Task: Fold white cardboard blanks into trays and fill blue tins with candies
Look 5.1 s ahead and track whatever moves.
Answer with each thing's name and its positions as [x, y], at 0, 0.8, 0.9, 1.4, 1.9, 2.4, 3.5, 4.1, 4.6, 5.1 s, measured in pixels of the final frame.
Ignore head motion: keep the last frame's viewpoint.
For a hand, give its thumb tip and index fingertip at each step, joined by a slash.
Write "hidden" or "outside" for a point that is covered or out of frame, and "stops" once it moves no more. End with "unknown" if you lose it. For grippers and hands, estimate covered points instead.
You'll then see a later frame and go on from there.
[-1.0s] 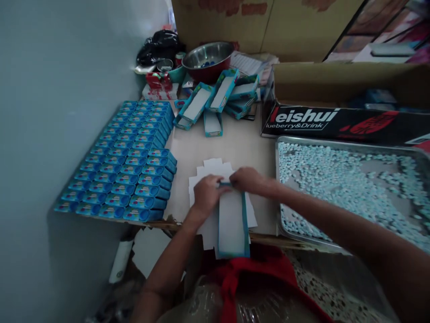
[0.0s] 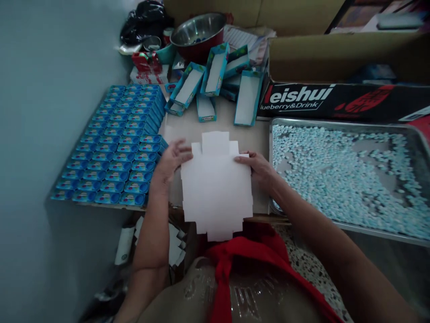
white cardboard blank / tray: [216, 187] [222, 207] [222, 206] [223, 207] [223, 212] [224, 200] [229, 203] [228, 204] [211, 192] [209, 191]
left hand: [197, 158]/[192, 146] [208, 179]/[206, 177] [208, 173]/[203, 176] [203, 185]/[204, 175] [204, 191]/[216, 177] [210, 176]/[213, 165] [215, 175]/[217, 170] [220, 187]/[218, 175] [221, 203]/[222, 208] [221, 184]/[212, 198]
right hand: [232, 160]/[236, 155] [230, 173]/[232, 172] [229, 170]/[235, 177] [223, 172]/[237, 178] [238, 182]/[240, 177] [236, 169]/[231, 172] [224, 174]/[224, 172] unknown

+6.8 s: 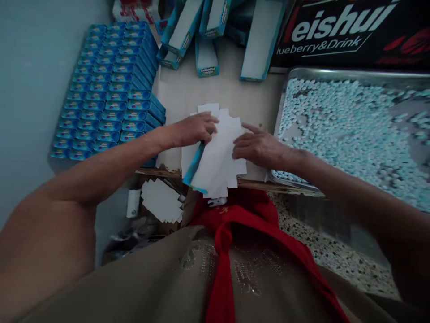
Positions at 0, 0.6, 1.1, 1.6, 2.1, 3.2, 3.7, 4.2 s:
white cardboard blank / tray: [215, 157] [213, 148] [214, 149] [212, 153] [217, 159] [226, 169] [228, 176] [228, 175]
left hand: [207, 133]/[208, 142] [203, 156]/[202, 159] [210, 163]/[206, 165] [200, 156]/[194, 153] [192, 154]/[193, 155] [211, 147]/[214, 135] [218, 151]/[221, 148] [211, 139]/[210, 142]
right hand: [242, 152]/[234, 160] [221, 153]/[219, 154] [217, 159]/[219, 158] [222, 169]/[227, 167] [222, 145]/[223, 143] [241, 148]/[240, 137] [238, 151]/[232, 146] [233, 147]/[228, 136]

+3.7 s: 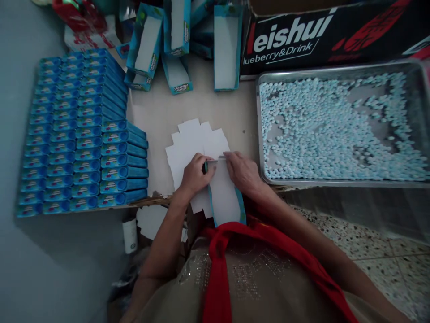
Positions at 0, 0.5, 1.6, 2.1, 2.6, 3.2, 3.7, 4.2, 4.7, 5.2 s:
white cardboard blank / tray: [225, 187] [225, 187] [221, 192] [204, 155] [194, 34] [194, 34] [194, 34] [194, 34] [194, 10] [193, 17]
stack of white cardboard blanks: [193, 154] [193, 154] [193, 154] [193, 154] [193, 154] [204, 189] [162, 271] hidden hidden hidden
blue cardboard tray: [146, 41] [146, 41] [146, 41] [146, 41] [146, 41] [146, 41] [146, 41] [146, 41] [137, 44] [157, 109]
blue cardboard tray: [177, 25] [177, 25] [177, 25] [177, 25] [177, 25] [177, 25] [177, 25] [177, 25] outside [160, 17]
left hand: [210, 166]/[213, 163] [202, 160]/[200, 160] [199, 165]/[200, 166] [182, 145]/[172, 136] [178, 189]/[162, 183] [192, 208]/[192, 205] [145, 317]/[143, 312] unknown
right hand: [230, 163]/[222, 157] [225, 160]/[216, 150] unknown

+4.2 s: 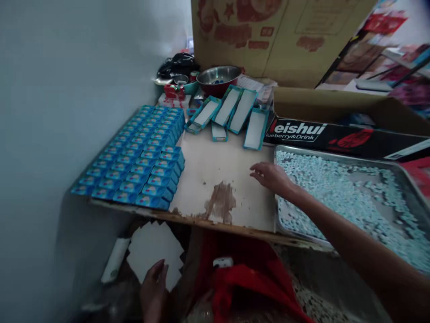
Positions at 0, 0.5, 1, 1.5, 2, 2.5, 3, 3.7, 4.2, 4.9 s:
white cardboard blank / tray: [242, 110] [245, 103] [243, 106] [232, 136] [230, 147] stops
blue cardboard tray: [205, 112] [206, 109] [203, 146] [208, 193] [213, 193] [210, 188] [207, 183] stops
blue cardboard tray: [227, 106] [226, 105] [226, 115] [212, 145] [205, 144] stops
blue cardboard tray: [219, 132] [219, 132] [219, 132] [228, 181] [230, 182] [227, 181] [212, 165] [212, 165] [232, 195] [238, 199]
bunch of blue tins: [150, 191] [150, 191] [150, 191] [150, 191] [150, 191] [150, 191] [161, 194] [183, 185] [239, 171] [247, 170]
bunch of blue tins: [161, 165] [161, 165] [161, 165] [161, 165] [161, 165] [161, 165] [161, 165] [161, 165] [161, 165] [170, 171]
right hand: [250, 173]/[248, 170] [228, 119]/[225, 116] [230, 124]/[226, 124] [225, 148]/[220, 155] [230, 164]/[229, 165] [209, 159]/[207, 159] [156, 215]/[168, 186] [186, 207]/[195, 171] [239, 185]/[245, 162] [166, 184]/[172, 167]

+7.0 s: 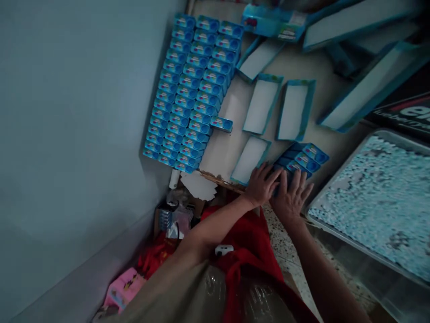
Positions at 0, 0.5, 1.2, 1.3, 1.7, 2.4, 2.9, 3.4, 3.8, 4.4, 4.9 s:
blue cardboard tray: [250, 160] [250, 160] [250, 160] [250, 160] [243, 171] [244, 167] stops
bunch of blue tins: [187, 160] [188, 165] [184, 161] [187, 164] [252, 154] [252, 150] stops
bunch of blue tins: [197, 135] [197, 135] [197, 135] [197, 135] [197, 135] [197, 135] [195, 139] [202, 163] [245, 183] [245, 178] [242, 173]
left hand: [278, 184]/[280, 171] [187, 159]/[189, 148] [174, 157]/[177, 149] [167, 157]/[171, 150] [235, 166]/[231, 153] [200, 143]/[199, 136] [192, 140]/[195, 135] [187, 178]/[184, 169] [239, 202]/[234, 181] [239, 182]/[238, 165] [235, 169]/[233, 160]
right hand: [271, 190]/[281, 173] [186, 179]/[198, 153] [185, 165]/[185, 148] [187, 173]/[187, 151] [248, 167]/[266, 138] [218, 161]/[224, 142] [191, 148]/[195, 128] [198, 173]/[198, 152] [239, 196]/[235, 184] [240, 187]/[239, 175] [235, 178]/[237, 162]

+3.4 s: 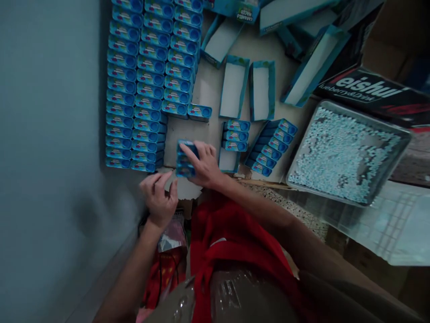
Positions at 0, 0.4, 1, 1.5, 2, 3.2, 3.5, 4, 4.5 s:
blue cardboard tray: [234, 87] [234, 87] [234, 87] [234, 87] [234, 87] [234, 87] [234, 87] [234, 87] [232, 98]
bunch of blue tins: [188, 159] [235, 169] [234, 165] [231, 160] [229, 164] stops
blue tin: [199, 112] [199, 112] [199, 112] [199, 112] [197, 115] [212, 71] stops
bunch of blue tins: [177, 96] [177, 96] [177, 96] [177, 96] [177, 96] [172, 101] [172, 98] [206, 93] [238, 65]
left hand: [177, 179]/[170, 170] [236, 188]/[225, 170] [231, 168]/[225, 153] [224, 157]/[218, 149] [202, 161]/[200, 156] [190, 170]/[192, 165] [206, 171]/[205, 166] [204, 139]/[205, 140] [220, 112]/[218, 94]
right hand: [186, 171]/[181, 148] [232, 183]/[226, 173] [232, 174]/[228, 162] [226, 166]/[225, 150] [199, 121]/[195, 113] [170, 119]/[168, 94] [173, 117]/[166, 90] [208, 114]/[206, 70] [237, 86]/[234, 48]

